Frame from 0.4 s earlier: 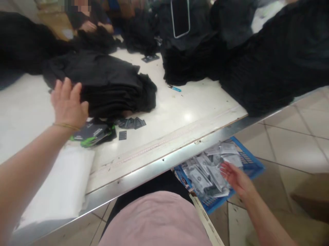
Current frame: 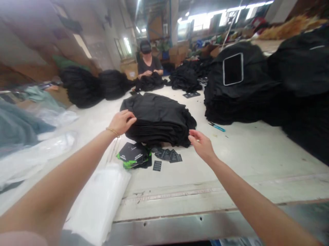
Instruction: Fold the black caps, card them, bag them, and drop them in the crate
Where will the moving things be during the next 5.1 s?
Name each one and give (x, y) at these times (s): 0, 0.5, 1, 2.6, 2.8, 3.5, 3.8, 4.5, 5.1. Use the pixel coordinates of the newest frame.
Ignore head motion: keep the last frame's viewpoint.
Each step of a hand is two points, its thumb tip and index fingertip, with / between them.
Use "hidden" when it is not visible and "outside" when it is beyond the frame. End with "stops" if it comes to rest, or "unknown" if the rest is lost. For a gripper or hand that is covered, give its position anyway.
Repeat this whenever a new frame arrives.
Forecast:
black cap: (158, 111) (161, 111) (191, 209) (188, 207) (193, 205) (195, 212) (194, 216) (176, 245) (167, 233)
left hand: (136, 119)/(136, 118) (135, 111)/(135, 111) (153, 228)/(157, 226) (169, 204)/(171, 208) (173, 217)/(168, 217) (186, 196)/(179, 195) (176, 204)/(167, 192) (172, 236)/(173, 220) (170, 224)/(163, 204)
right hand: (189, 137)/(189, 131) (202, 115)/(199, 111) (245, 213)/(243, 202) (186, 222)/(179, 214) (199, 217)/(193, 210) (209, 212)/(201, 211) (200, 225)/(198, 221) (201, 238)/(201, 229) (171, 234)/(166, 215)

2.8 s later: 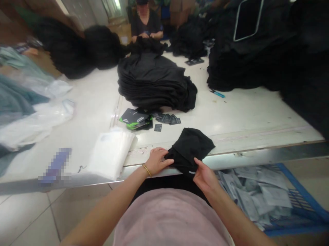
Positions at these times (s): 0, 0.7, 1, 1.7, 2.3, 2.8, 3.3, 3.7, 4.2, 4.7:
black cap: (189, 150) (190, 156) (190, 157) (175, 171) (168, 166) (182, 160) (180, 155) (177, 155) (183, 155) (182, 154)
black and green product card: hidden hidden hidden hidden hidden (138, 120) (133, 118) (167, 150) (179, 153) (179, 154)
small black label: (158, 127) (158, 127) (158, 127) (158, 127) (158, 127) (158, 127) (158, 127) (158, 127) (158, 125) (165, 134)
left hand: (173, 158)/(169, 160) (184, 145)/(178, 147) (176, 149)/(168, 144) (172, 165)/(173, 158) (171, 159)/(164, 151) (139, 117)/(128, 110) (126, 116)/(124, 114) (158, 138)/(157, 139) (164, 131)/(166, 126) (175, 150)/(179, 142)
right hand: (194, 157)/(189, 154) (202, 154)/(196, 154) (194, 161)/(192, 160) (195, 164)/(195, 161) (172, 164)/(168, 157) (190, 155)/(185, 154) (185, 151)/(180, 150) (183, 149)/(177, 147) (188, 151)/(186, 149) (188, 151)/(185, 147)

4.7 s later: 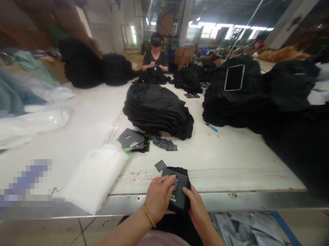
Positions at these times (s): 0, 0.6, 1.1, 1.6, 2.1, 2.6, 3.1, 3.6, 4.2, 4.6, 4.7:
black cap: (177, 189) (160, 188) (166, 194) (167, 199) (184, 194) (171, 226) hidden hidden hidden hidden hidden
black and green product card: (175, 189) (159, 187) (167, 193) (167, 204) (191, 197) (170, 227) hidden hidden hidden hidden hidden
frosted plastic bag: hidden (98, 175) (101, 175) (93, 181) (158, 188) (157, 190) (162, 193) (166, 204) (205, 217) outside outside
left hand: (171, 184)/(175, 175) (104, 165)/(105, 162) (103, 167)/(107, 164) (108, 165)/(110, 161) (155, 214)/(163, 216) (154, 212)/(170, 191) (181, 227)/(184, 198) (182, 172)/(180, 171) (206, 178)/(204, 178) (169, 174)/(168, 171) (165, 166)/(165, 161)
right hand: (184, 187)/(181, 180) (164, 183)/(164, 175) (169, 190)/(168, 184) (174, 199)/(171, 189) (186, 196)/(182, 195) (171, 212)/(168, 205) (175, 196)/(165, 191) (183, 175)/(184, 180) (210, 213)/(206, 203) unknown

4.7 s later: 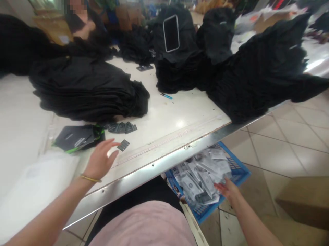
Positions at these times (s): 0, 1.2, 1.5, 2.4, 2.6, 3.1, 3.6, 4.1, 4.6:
black cap: hidden (91, 86) (138, 162) (143, 160) (143, 160) (144, 159) (142, 161) (142, 160) (155, 152)
left hand: (117, 149)/(118, 144) (33, 110)/(46, 110) (94, 194)/(102, 193) (92, 191)/(98, 184) (98, 192)/(98, 184) (103, 185)/(103, 200) (81, 193)/(85, 195) (114, 162)/(122, 159) (139, 158)/(137, 155)

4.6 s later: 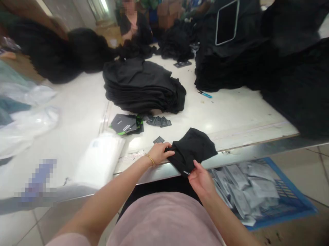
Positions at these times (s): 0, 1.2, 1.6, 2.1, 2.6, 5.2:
black cap: (191, 150) (181, 152) (175, 162) (182, 162) (172, 159) (139, 177)
black and green product card: hidden hidden hidden (126, 124) (160, 154) hidden
left hand: (175, 152)/(172, 150) (188, 153)/(176, 145) (181, 165)/(171, 150) (125, 123)/(115, 120) (153, 142)/(152, 142) unknown
right hand: (193, 159)/(192, 154) (196, 157)/(189, 158) (185, 154)/(175, 156) (183, 155)/(180, 154) (175, 152)/(172, 150) (159, 195)/(148, 172)

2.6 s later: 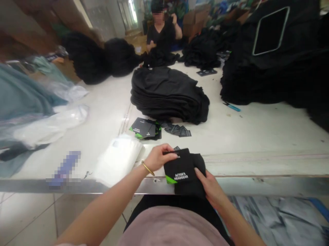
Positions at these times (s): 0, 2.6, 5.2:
black cap: (192, 175) (164, 194) hidden
right hand: (197, 169)/(192, 165) (187, 224)/(172, 189) unknown

